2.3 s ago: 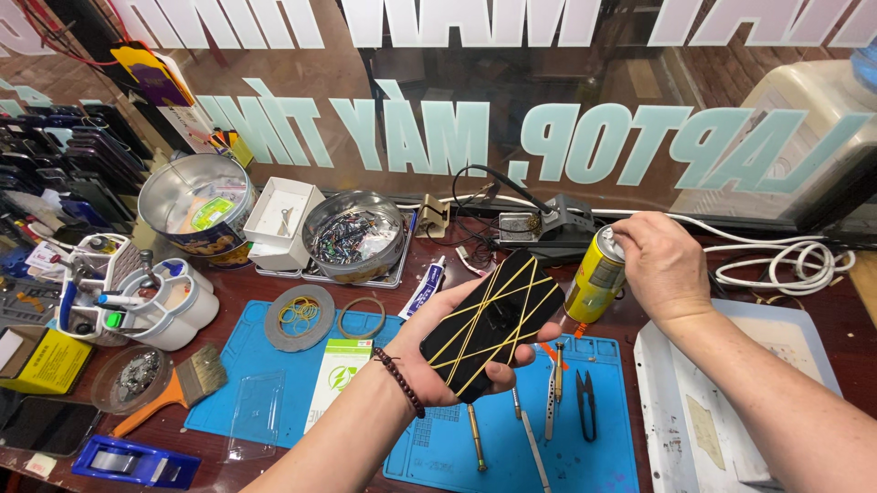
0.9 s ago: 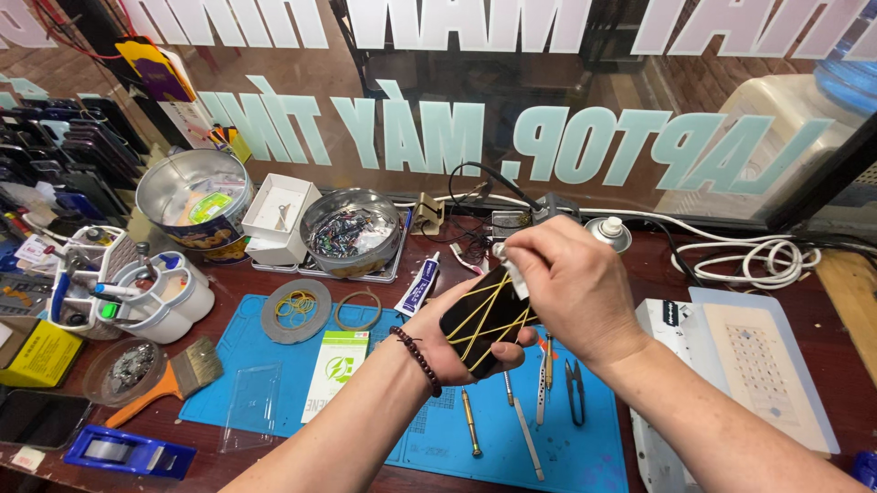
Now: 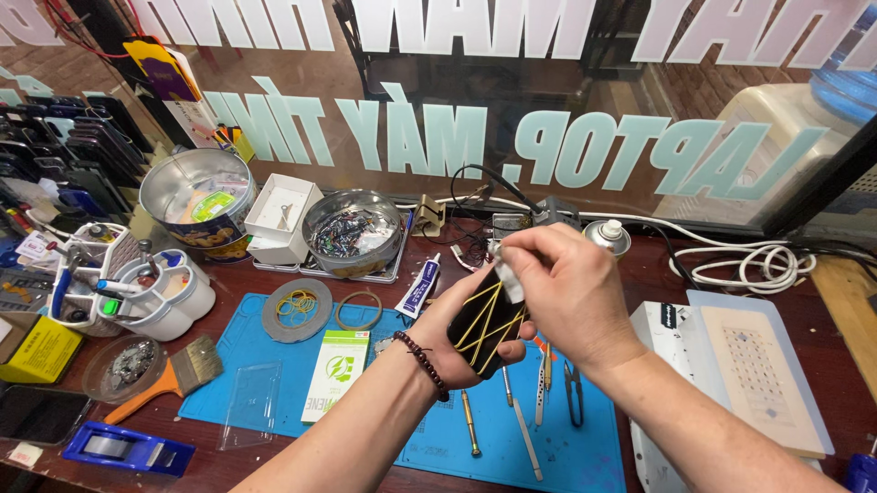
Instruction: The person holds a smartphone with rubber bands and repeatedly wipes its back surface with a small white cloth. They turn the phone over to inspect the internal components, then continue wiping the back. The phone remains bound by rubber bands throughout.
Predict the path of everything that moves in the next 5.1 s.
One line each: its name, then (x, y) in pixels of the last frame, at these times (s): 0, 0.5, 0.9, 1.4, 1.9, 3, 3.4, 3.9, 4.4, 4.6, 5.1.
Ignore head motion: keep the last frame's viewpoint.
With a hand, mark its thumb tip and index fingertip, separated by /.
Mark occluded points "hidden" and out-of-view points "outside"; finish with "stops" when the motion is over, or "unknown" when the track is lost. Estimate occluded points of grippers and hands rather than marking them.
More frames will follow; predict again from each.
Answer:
black smartphone bound with yellow rubber bands: (491, 319) (487, 290) (482, 321) (479, 318) (468, 306) (500, 294) (496, 280) (470, 273) (454, 264) (450, 269) (446, 258)
small white cloth: (508, 278) (553, 223) (476, 283) (494, 273) (653, 230) (613, 235) (477, 296) (462, 329) (471, 297) (486, 291) (487, 305)
left hand: (490, 258)/(518, 282) (460, 235)/(525, 253) (467, 231)/(503, 260) (458, 248)/(512, 272) (449, 253)/(509, 261) (473, 247)/(540, 256) (467, 225)/(510, 247) (448, 226)/(484, 228) (429, 239)/(465, 228) (420, 251)/(467, 237) (413, 232)/(460, 220)
right hand: (502, 257)/(499, 254) (559, 205)/(544, 208) (485, 255)/(484, 251) (495, 248)/(484, 256) (667, 217)/(656, 212) (617, 237)/(616, 229) (486, 285)/(479, 275) (468, 316)/(469, 309) (467, 291)/(472, 280) (486, 283)/(491, 274) (494, 275)/(493, 272)

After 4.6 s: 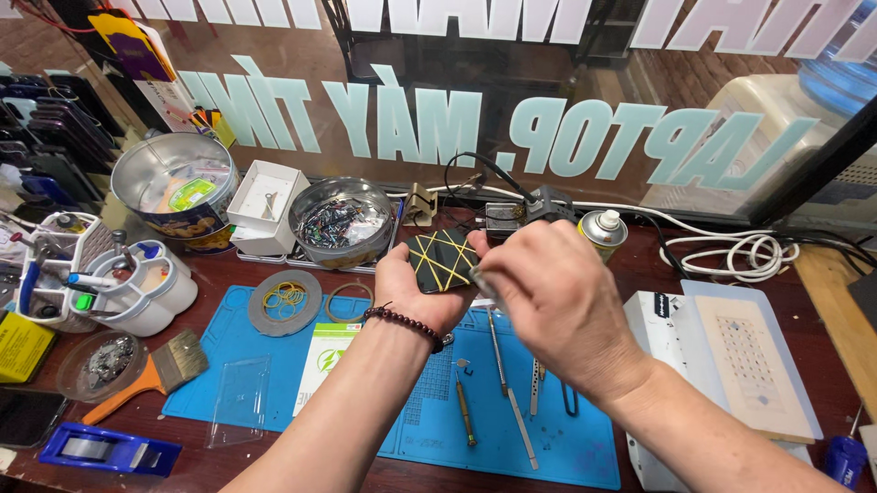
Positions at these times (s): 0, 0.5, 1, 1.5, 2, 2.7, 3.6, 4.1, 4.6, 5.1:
black smartphone bound with yellow rubber bands: (443, 260) (438, 249) (444, 261) (440, 265) (440, 262) (444, 263) (463, 251) (469, 272) (482, 283) (491, 276)
small white cloth: (484, 285) (484, 298) (452, 280) (527, 262) (484, 292) (457, 292) (488, 261) (586, 230) (599, 225) (595, 225)
left hand: (411, 242)/(459, 228) (405, 222)/(453, 210) (415, 249)/(458, 240) (407, 257)/(448, 243) (407, 249)/(454, 237) (412, 245)/(457, 230) (436, 210)/(485, 208) (455, 241)/(475, 245) (487, 262)/(485, 254) (496, 241)/(502, 254)
right hand: (484, 276)/(490, 267) (491, 267)/(490, 265) (469, 289)/(463, 275) (531, 240)/(532, 238) (487, 277)/(483, 266) (473, 292)/(465, 283) (493, 255)/(488, 248) (591, 210)/(588, 206) (604, 224)/(602, 215) (601, 227)/(598, 220)

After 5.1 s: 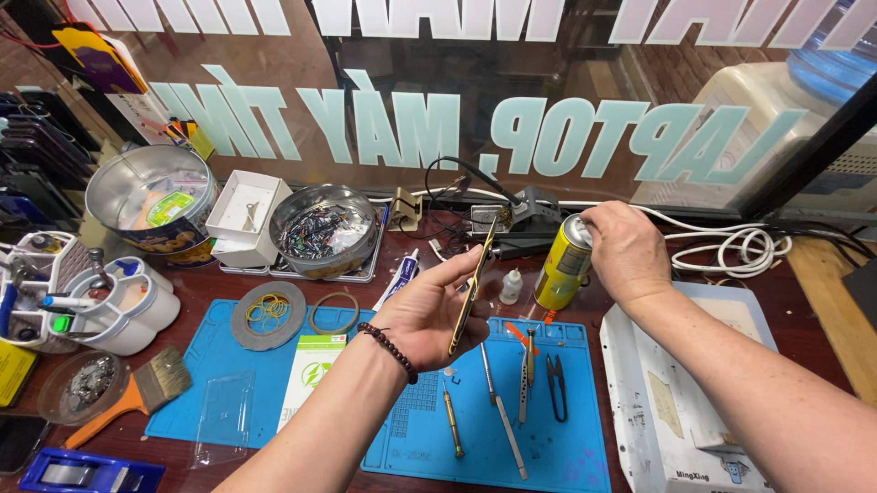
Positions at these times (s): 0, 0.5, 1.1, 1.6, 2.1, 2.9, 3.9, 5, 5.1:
black smartphone bound with yellow rubber bands: (474, 283) (469, 289) (458, 288) (460, 273) (453, 274) (454, 286) (463, 288) (453, 289) (455, 289)
small white cloth: (582, 225) (582, 224) (488, 286) (486, 287) (465, 332) (480, 310) (517, 249) (605, 224) (593, 223)
left hand: (477, 248)/(484, 261) (470, 253)/(483, 270) (463, 257)/(469, 247) (470, 240)/(470, 220) (461, 243)/(467, 236) (465, 255)/(472, 242) (479, 265)/(476, 232) (446, 264)/(466, 266) (440, 265)/(480, 271)
right hand: (589, 227)/(586, 220) (589, 226)/(587, 220) (497, 273)/(487, 258) (487, 271)/(481, 258) (466, 315)/(457, 298) (492, 305)/(475, 290) (526, 236)/(516, 225) (611, 213)/(613, 202) (598, 216)/(597, 205)

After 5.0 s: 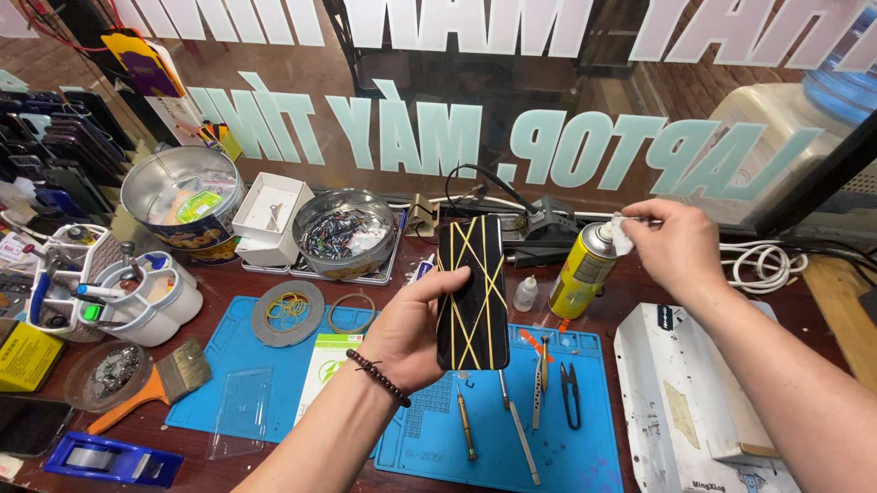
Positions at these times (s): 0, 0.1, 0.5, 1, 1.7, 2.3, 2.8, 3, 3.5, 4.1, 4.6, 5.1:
black smartphone bound with yellow rubber bands: (471, 292) (474, 291) (475, 303) (476, 309) (464, 302) (474, 298) (494, 305) (487, 298) (501, 302) (501, 292) (498, 301) (494, 294)
small white cloth: (619, 236) (608, 234) (598, 238) (593, 239) (598, 221) (560, 247) (533, 236) (526, 244) (538, 225) (543, 222) (538, 231) (534, 229)
left hand: (466, 267)/(485, 270) (460, 267)/(498, 274) (424, 237)/(507, 259) (435, 237)/(510, 264) (420, 233)/(498, 265) (432, 225)/(509, 255) (454, 226)/(533, 255) (444, 222)/(526, 255) (462, 225)/(541, 267) (463, 214)/(543, 258) (464, 223)/(543, 268) (454, 215)/(531, 250)
right hand: (626, 224)/(628, 214) (613, 227)/(612, 216) (605, 233)/(603, 226) (598, 233)/(597, 228) (604, 212)/(607, 196) (587, 240)/(569, 230) (537, 226)/(530, 209) (529, 237)/(523, 221) (544, 231)/(544, 228) (542, 229)/(544, 226) (544, 236)/(545, 230) (534, 232)/(534, 228)

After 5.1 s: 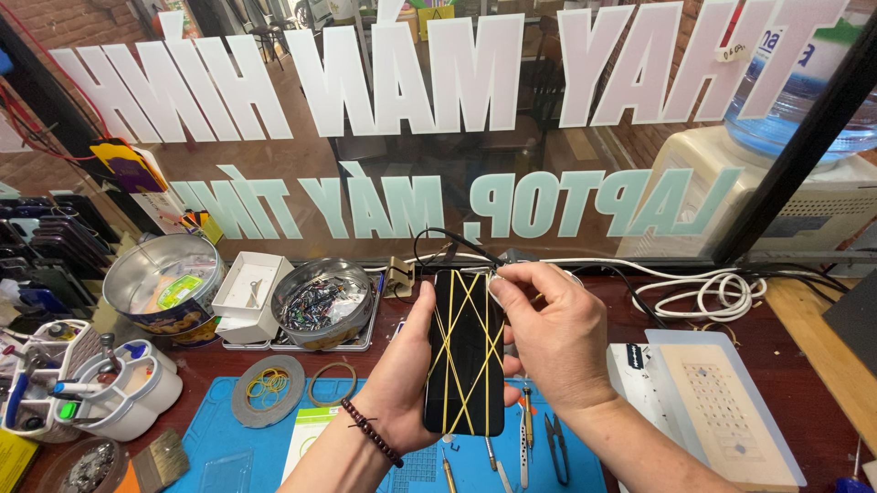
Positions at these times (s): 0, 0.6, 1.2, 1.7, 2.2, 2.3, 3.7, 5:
black smartphone bound with yellow rubber bands: (465, 352) (458, 344) (480, 344) (470, 354) (460, 362) (452, 353) (452, 357) (449, 361)
small white cloth: (493, 285) (482, 299) (481, 260) (457, 334) (455, 337) (442, 345) (451, 341) (441, 349)
left hand: (419, 279)/(495, 305) (412, 280)/(487, 308) (445, 270)/(517, 309) (439, 285)/(502, 311) (429, 296)/(488, 323) (425, 285)/(485, 310) (424, 292)/(480, 313) (417, 298)/(471, 319)
right hand: (493, 288)/(494, 284) (484, 298)/(484, 298) (489, 265)/(488, 255) (470, 337)/(464, 327) (464, 344)/(458, 337) (451, 355)/(444, 346) (460, 341)/(458, 336) (444, 354)/(440, 343)

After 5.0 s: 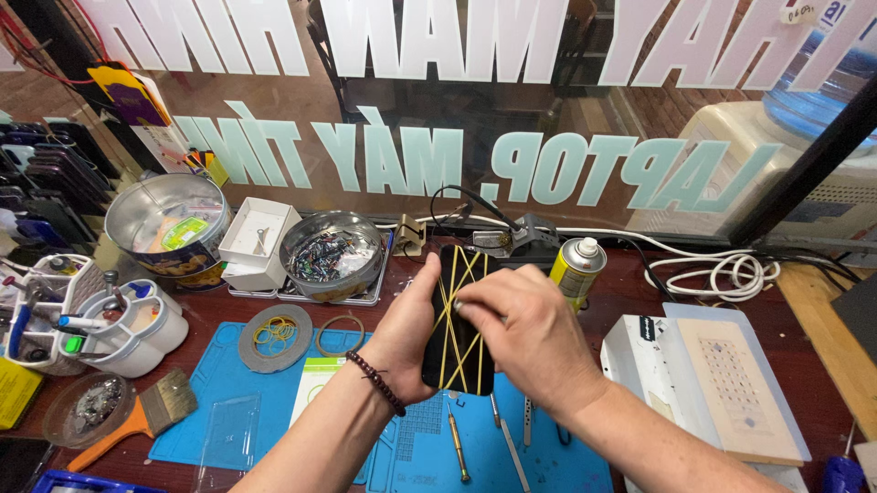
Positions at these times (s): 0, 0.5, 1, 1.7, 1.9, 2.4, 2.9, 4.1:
black smartphone bound with yellow rubber bands: (462, 320) (462, 315) (457, 274) (464, 285) (462, 291) (451, 279) (438, 279) (443, 289)
small white cloth: (459, 307) (453, 319) (478, 275) (446, 300) (447, 303) (449, 312) (435, 338) (465, 286)
left hand: (433, 255)/(487, 280) (440, 255)/(489, 280) (413, 218)/(472, 230) (435, 223)/(477, 241) (431, 231)/(475, 246) (417, 225)/(473, 242) (400, 231)/(451, 250) (404, 253)/(458, 250)
right hand: (462, 312)/(458, 301) (463, 321)/(464, 315) (489, 283)/(483, 272) (456, 302)/(454, 294) (459, 312)/(457, 306) (457, 321)/(458, 311) (449, 344)/(447, 338) (471, 289)/(465, 286)

